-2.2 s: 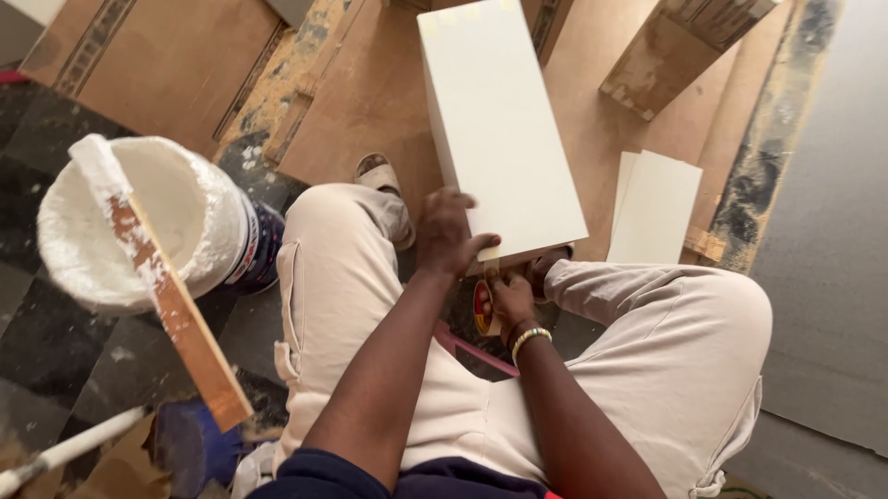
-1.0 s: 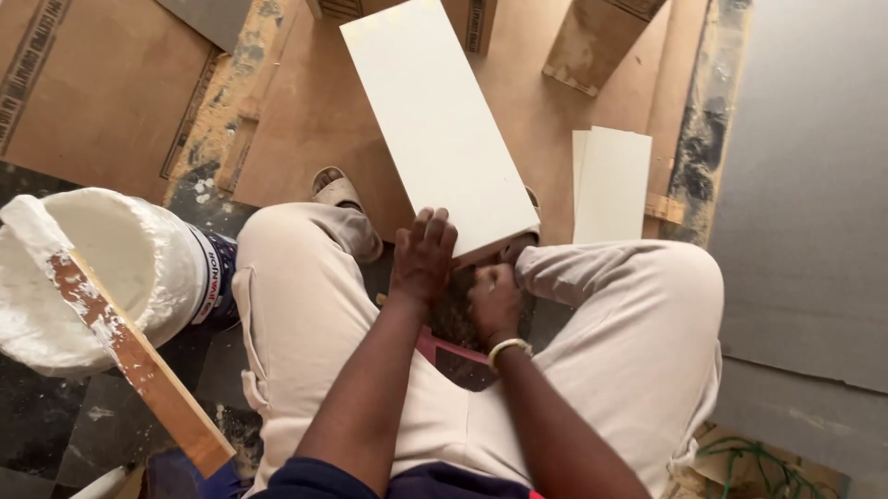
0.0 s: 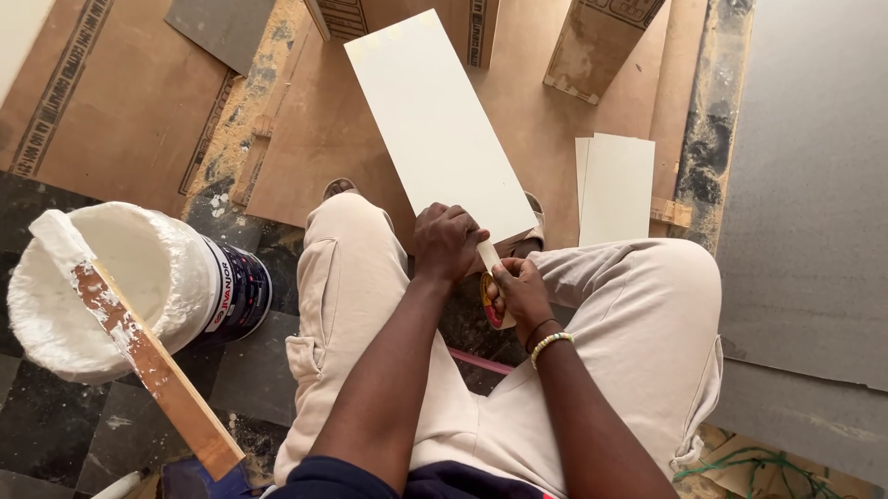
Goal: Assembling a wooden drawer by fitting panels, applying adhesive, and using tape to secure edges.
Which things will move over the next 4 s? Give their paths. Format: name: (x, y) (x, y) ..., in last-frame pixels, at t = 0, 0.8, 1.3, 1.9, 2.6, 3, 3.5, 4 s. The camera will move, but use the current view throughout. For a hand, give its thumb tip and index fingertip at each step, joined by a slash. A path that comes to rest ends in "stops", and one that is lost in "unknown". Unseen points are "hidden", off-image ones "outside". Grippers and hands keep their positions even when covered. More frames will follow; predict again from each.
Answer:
white laminated wooden drawer: (438, 133) (439, 135) (433, 132) (438, 128) (438, 130) (442, 136) (443, 134) (420, 128)
roll of masking tape: (495, 299) (488, 301) (497, 289) (512, 269) (531, 274) (528, 279) (528, 271) (529, 264)
left hand: (488, 233)/(475, 236) (488, 252)/(472, 226) (477, 256)/(471, 221) (502, 234)/(486, 227) (531, 213)/(515, 215) (532, 226)/(514, 207) (530, 241)/(519, 201) (510, 240)/(503, 194)
right hand: (496, 264)/(498, 266) (490, 270)/(487, 267) (487, 276)/(492, 269) (515, 255)/(548, 215) (534, 251)/(532, 257) (524, 243)/(520, 252) (528, 245)/(529, 244) (520, 268)/(530, 245)

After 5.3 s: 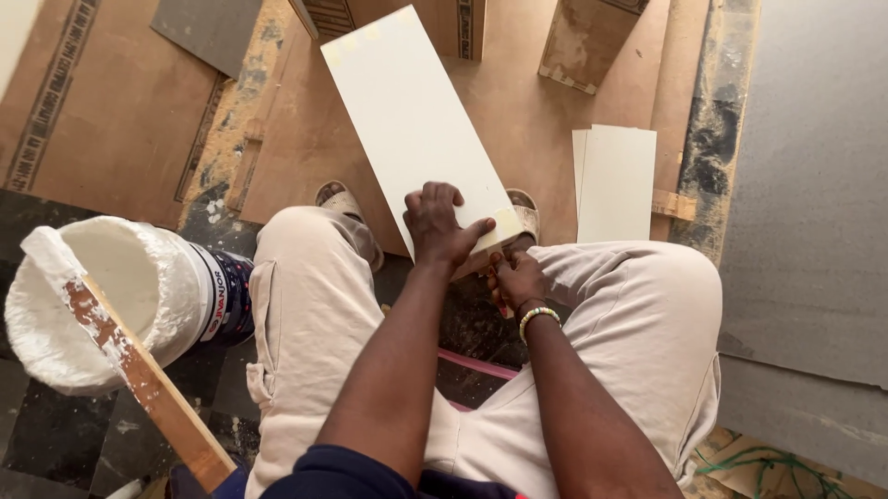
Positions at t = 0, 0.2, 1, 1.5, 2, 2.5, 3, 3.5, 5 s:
white laminated wooden drawer: (419, 136) (414, 134) (417, 121) (429, 161) (441, 121) (441, 100) (457, 91) (448, 97) (500, 106)
left hand: (491, 228)/(456, 203) (478, 217)/(456, 206) (491, 239)/(478, 194) (434, 219)/(385, 196) (462, 191)/(440, 188) (492, 178)/(471, 176) (339, 74)/(308, 73) (331, 88)/(315, 88) unknown
right hand: (492, 251)/(490, 264) (487, 249)/(489, 260) (486, 279)/(495, 256) (486, 248)/(532, 235) (525, 187)/(543, 191) (544, 126)/(568, 105) (559, 107)/(578, 98) (573, 101)/(577, 105) (640, 39)/(653, 55)

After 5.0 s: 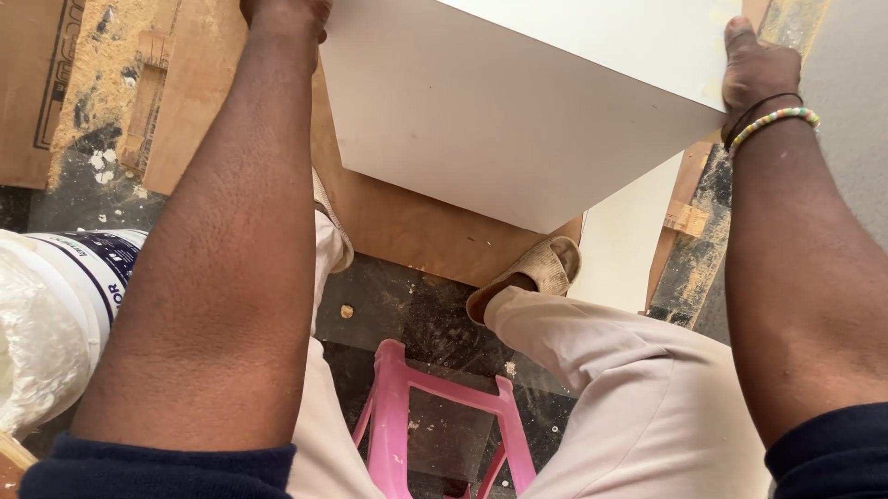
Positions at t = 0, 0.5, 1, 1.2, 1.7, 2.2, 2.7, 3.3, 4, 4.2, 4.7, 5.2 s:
white laminated wooden drawer: (520, 76) (515, 80) (515, 90) (506, 98) (504, 102) (507, 99) (501, 101) (491, 103) (460, 120) (458, 114) (454, 215) (493, 136)
right hand: (739, 22)/(738, 45) (726, 25)/(721, 54) (710, 46)/(701, 84) (697, 66)/(685, 98) (689, 65)/(678, 100) (694, 62)/(679, 93) (690, 67)/(675, 103) (680, 72)/(658, 95) (645, 134)/(628, 161) (643, 140)/(627, 160) (628, 259)/(609, 265) (671, 177)/(636, 202)

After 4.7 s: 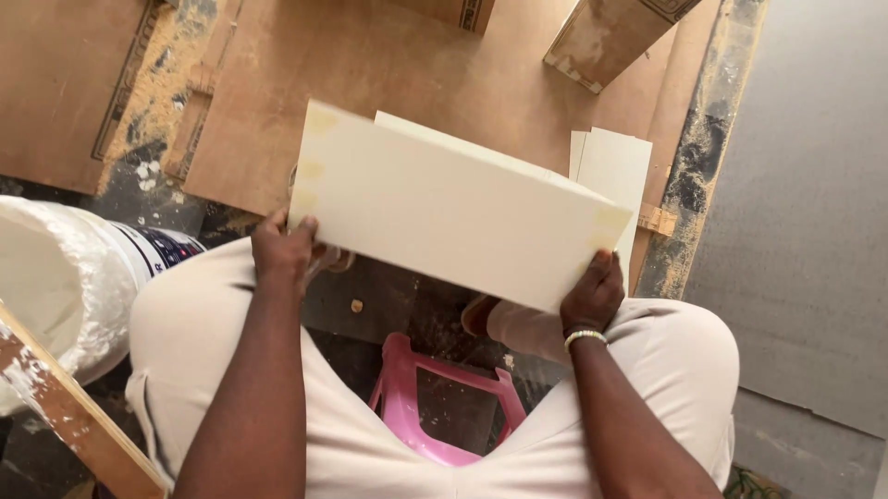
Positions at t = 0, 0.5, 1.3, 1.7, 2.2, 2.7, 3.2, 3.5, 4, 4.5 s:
white laminated wooden drawer: (458, 205) (495, 138) (498, 138) (498, 138) (498, 138) (498, 138) (498, 138) (494, 132) (500, 140) (496, 143)
roll of masking tape: hidden hidden (418, 309) (378, 311) (370, 265) (334, 227) (349, 223) (346, 230) (351, 234) (386, 273)
left hand: (316, 218)/(309, 204) (343, 136)/(327, 134) (373, 261)/(401, 253) (357, 243)/(353, 241) (359, 228)/(368, 239) (350, 143)/(336, 144) (359, 140)/(300, 85) (367, 174)/(363, 144) (365, 169)/(368, 143) (358, 178)/(358, 152)
right hand: (608, 249)/(594, 255) (650, 179)/(621, 200) (420, 332)/(452, 242) (370, 320)/(384, 256) (376, 268)/(379, 221) (345, 188)/(348, 184) (363, 177)/(355, 194) (361, 187)/(355, 184) (359, 195)/(351, 194) (382, 277)/(383, 269)

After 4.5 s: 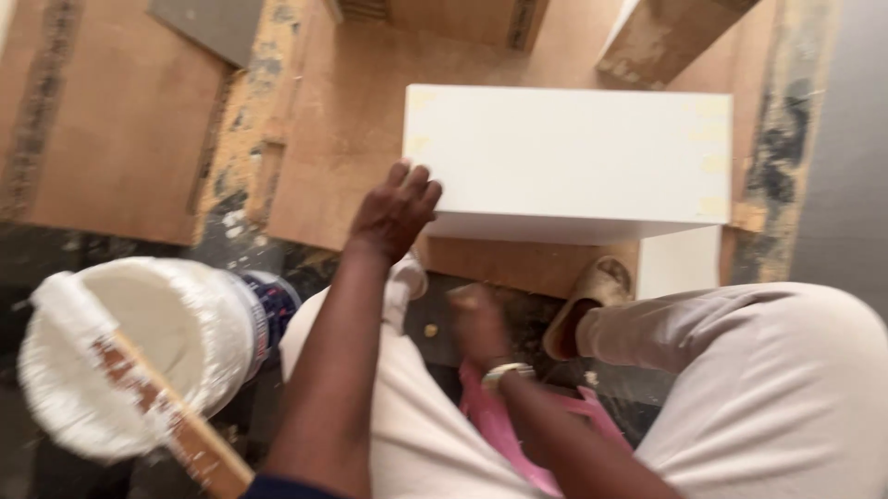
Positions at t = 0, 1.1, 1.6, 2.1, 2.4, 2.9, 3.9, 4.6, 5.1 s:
roll of masking tape: (465, 301) (449, 277) (453, 277) (474, 279) (488, 281) (517, 284) (498, 267) (500, 270) (519, 335)
left hand: (433, 213)/(432, 189) (481, 195)/(467, 190) (475, 228)/(473, 185) (485, 224)/(486, 183) (475, 226)/(482, 188) (501, 216)/(484, 188) (522, 203)/(483, 160) (524, 240)/(519, 185) (505, 236)/(516, 181)
right hand: (462, 305)/(462, 298) (463, 235)/(463, 241) (463, 227)/(458, 229) (471, 232)/(476, 237) (475, 233)/(478, 240) (514, 286)/(557, 234) (504, 231)/(499, 238) (514, 233)/(504, 237) (510, 340)/(514, 320)

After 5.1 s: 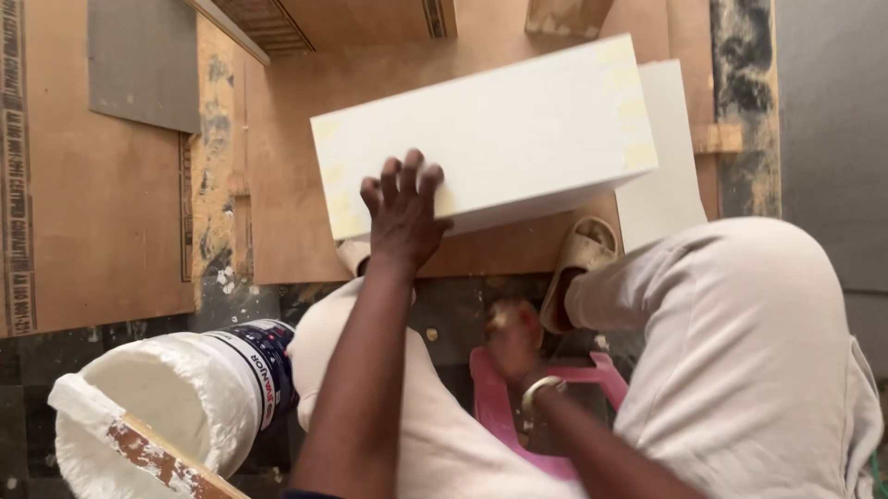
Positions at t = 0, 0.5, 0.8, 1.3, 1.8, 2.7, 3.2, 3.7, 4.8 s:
roll of masking tape: (501, 317) (488, 260) (496, 244) (492, 250) (490, 250) (520, 282) (511, 246) (528, 249) hidden
left hand: (449, 228)/(437, 172) (477, 234)/(460, 226) (492, 182)/(482, 184) (495, 182)/(444, 144) (502, 191)/(469, 168) (500, 219)/(481, 161) (501, 220)/(483, 209) (532, 178)/(517, 177) (529, 199)/(505, 139)
right hand: (493, 326)/(493, 304) (481, 234)/(518, 186) (492, 216)/(507, 190) (495, 220)/(493, 222) (485, 207)/(484, 219) (485, 272)/(494, 257) (511, 237)/(562, 181) (531, 213)/(539, 212) (526, 229)/(522, 230)

